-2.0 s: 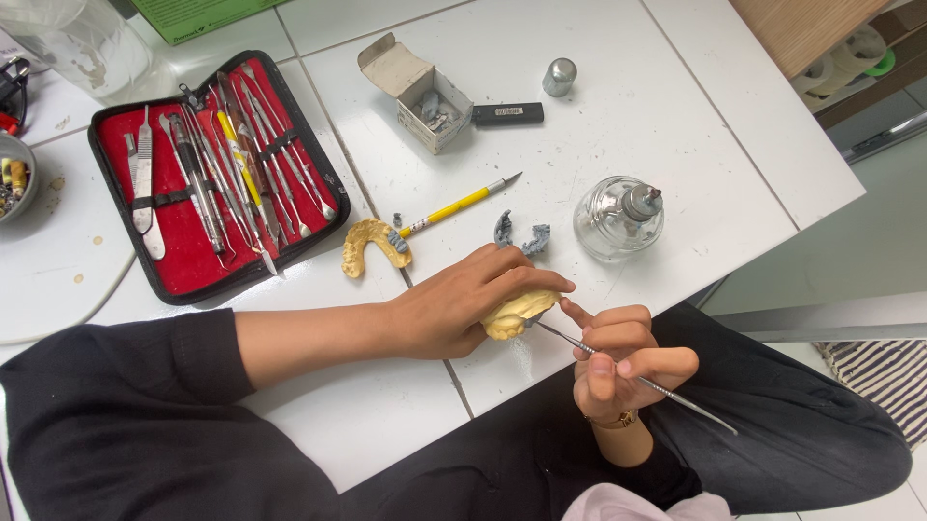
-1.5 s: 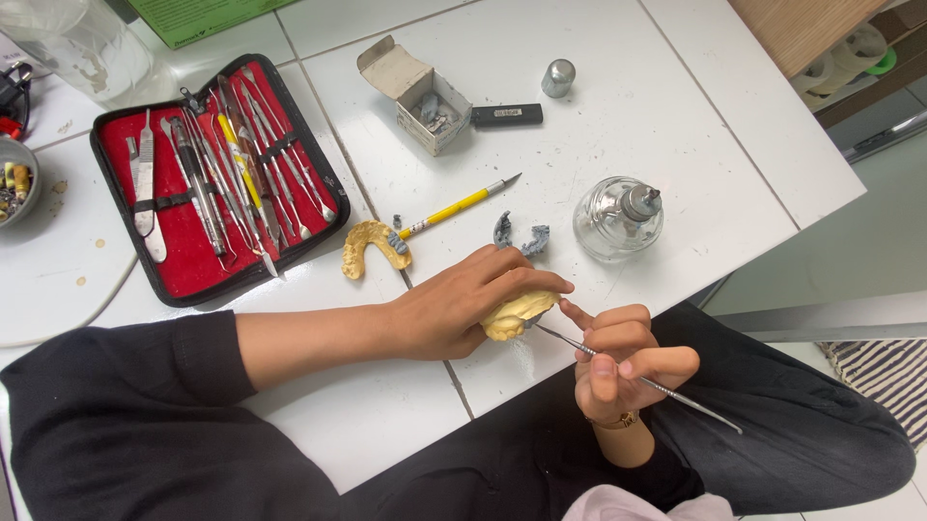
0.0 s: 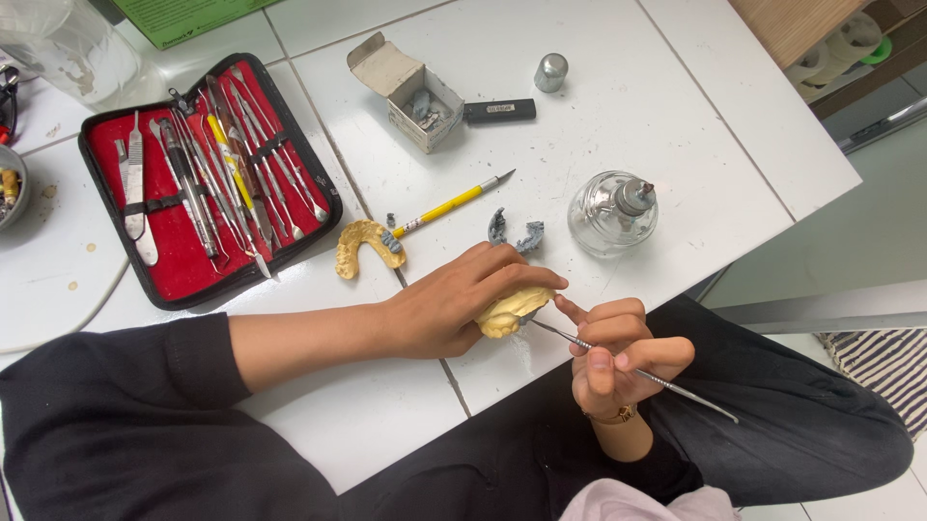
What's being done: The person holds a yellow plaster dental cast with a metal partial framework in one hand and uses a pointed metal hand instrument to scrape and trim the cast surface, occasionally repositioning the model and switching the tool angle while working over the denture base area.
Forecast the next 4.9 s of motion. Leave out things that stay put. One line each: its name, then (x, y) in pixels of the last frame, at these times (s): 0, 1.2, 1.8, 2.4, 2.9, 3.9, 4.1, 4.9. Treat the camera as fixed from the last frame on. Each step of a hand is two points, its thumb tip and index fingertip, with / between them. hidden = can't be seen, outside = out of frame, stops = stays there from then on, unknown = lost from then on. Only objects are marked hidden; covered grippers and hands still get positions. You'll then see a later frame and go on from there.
large yellow plaster dental cast: (513, 310) (512, 292) (508, 290) (508, 288) (509, 286) (512, 304) (515, 309) (516, 292)
double-ended metal wax carver: (630, 369) (704, 292) (697, 271) (698, 273) (698, 272) (682, 260) (687, 266) (598, 326)
left hand: (497, 328)/(557, 283) (525, 340)/(554, 250) (523, 334)/(530, 256) (521, 334)/(519, 253) (522, 333)/(520, 252) (519, 349)/(539, 268) (517, 355)/(557, 278) (512, 444)/(494, 413)
right hand: (594, 341)/(632, 343) (693, 282)/(723, 276) (687, 258)/(715, 258) (687, 257)/(715, 259) (687, 257)/(714, 258) (666, 252)/(687, 242) (678, 260)/(691, 254) (594, 334)/(591, 311)

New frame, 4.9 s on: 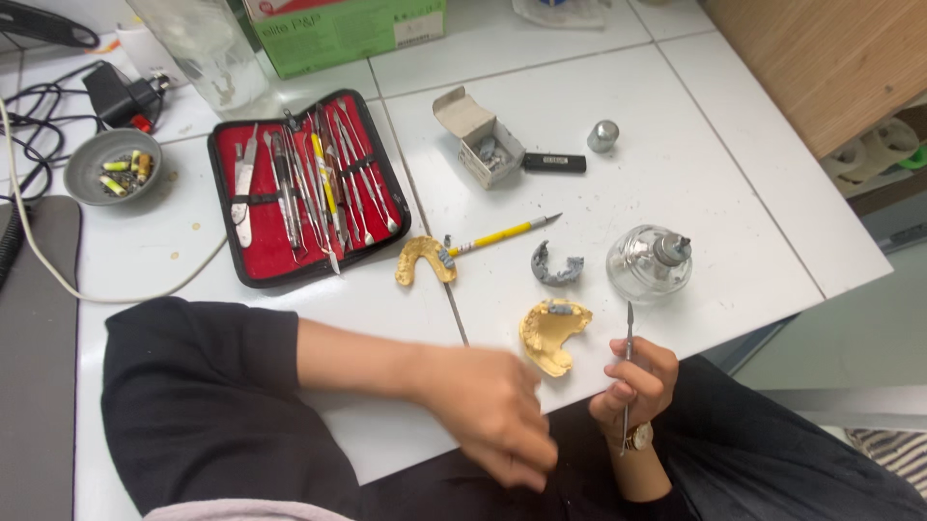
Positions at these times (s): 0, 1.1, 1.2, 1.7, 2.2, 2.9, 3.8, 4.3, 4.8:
double-ended metal wax carver: (627, 378) (626, 377) (626, 379) (631, 376) (632, 379) (704, 365) (710, 316) (724, 308) (728, 296)
blue-gray arch-shaped wax piece: (555, 272) (555, 272) (555, 272) (555, 272) (555, 272) (555, 272) (568, 255) stops
left hand: (534, 479)/(520, 445) (559, 422)/(509, 397) (558, 427)/(508, 399) (549, 454)/(503, 415) (552, 450)/(503, 407) (544, 415)/(567, 407) (547, 401)/(576, 289) (545, 394)/(578, 311) (546, 391)/(580, 311)
right hand: (624, 384)/(620, 363) (623, 378)/(620, 361) (624, 379)/(621, 362) (627, 375)/(624, 362) (626, 375)/(628, 361) (693, 344)/(724, 354) (711, 316)/(737, 318) (766, 325)/(741, 317) (773, 302)/(738, 296)

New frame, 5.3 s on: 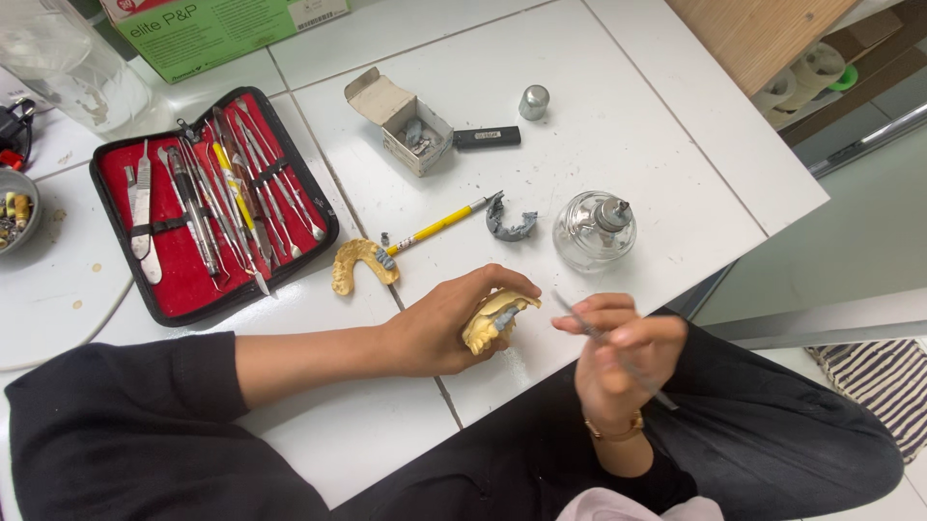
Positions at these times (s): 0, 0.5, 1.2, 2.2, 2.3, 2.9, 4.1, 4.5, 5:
double-ended metal wax carver: (614, 350) (583, 376) (580, 380) (584, 373) (584, 373) (586, 373) (583, 372) (579, 363) (566, 372)
left hand: (505, 348)/(531, 294) (482, 331)/(540, 290) (486, 333)/(541, 299) (477, 327)/(541, 291) (477, 326)/(541, 290) (477, 323)/(544, 290) (474, 322)/(541, 291) (490, 325)/(532, 275) (514, 352)/(527, 276)
right hand: (599, 343)/(625, 331) (560, 346)/(588, 350) (554, 347)/(580, 351) (558, 338)/(583, 343) (557, 338)/(582, 342) (554, 333)/(577, 341) (550, 334)/(573, 342) (552, 333)/(582, 336) (534, 342)/(565, 344)

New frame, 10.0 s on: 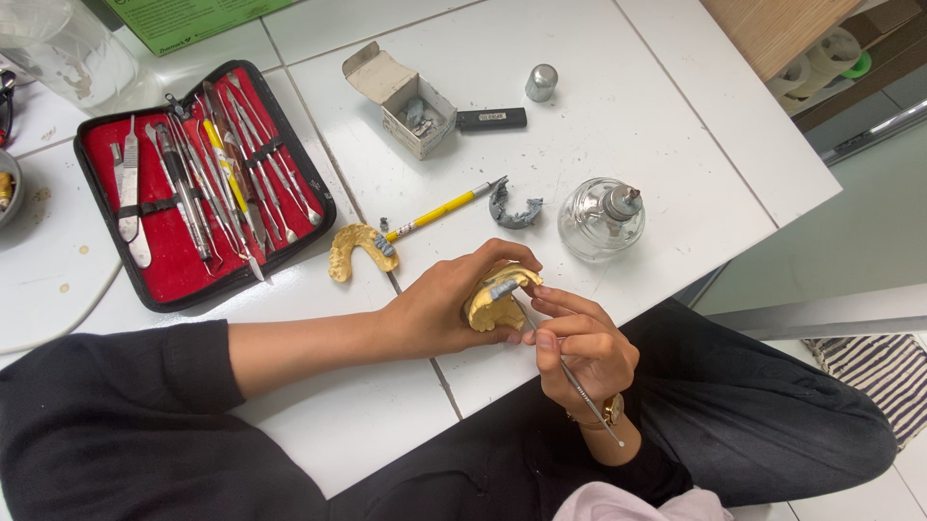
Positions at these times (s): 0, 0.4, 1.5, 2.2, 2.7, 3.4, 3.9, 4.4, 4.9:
large yellow plaster dental cast: (500, 298) (499, 297) (508, 320) stops
double-ended metal wax carver: (566, 368) (565, 367) (570, 291) (563, 287) (562, 287) (561, 292) stops
yellow-handled craft knife: (445, 208) (445, 208) (445, 208) (457, 193) (452, 201) stops
left hand: (522, 347)/(529, 264) (519, 347)/(529, 264) (513, 377)/(537, 279) (488, 248)/(512, 205) (482, 243)/(500, 213) stops
right hand: (539, 323)/(559, 335) (539, 323)/(559, 335) (552, 272)/(567, 279) (547, 272)/(561, 278) (546, 272)/(561, 282) (544, 278)/(559, 289) stops

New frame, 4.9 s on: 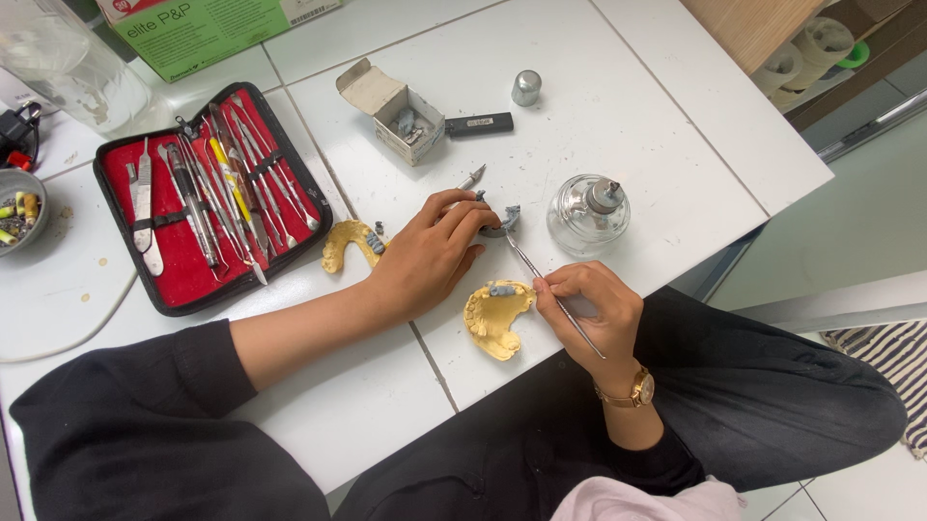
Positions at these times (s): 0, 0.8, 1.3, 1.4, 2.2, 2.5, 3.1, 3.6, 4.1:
double-ended metal wax carver: (555, 295) (555, 296) (573, 310) (588, 307) (645, 291) (614, 315) (605, 298) (606, 321) (603, 325)
left hand: (479, 251)/(491, 221) (479, 253)/(492, 222) (481, 254)/(499, 217) (482, 254)/(504, 208) (503, 368)/(531, 267) (492, 389)/(528, 274) (501, 375)/(514, 282) (494, 383)/(509, 292) (496, 382)/(505, 296)
right hand: (537, 280)/(555, 293) (537, 282)/(555, 293) (560, 290)/(577, 301) (577, 289)/(595, 299) (634, 262)/(660, 274) (601, 311)/(607, 295) (587, 294)/(590, 285) (569, 304)/(600, 299) (566, 307)/(595, 302)

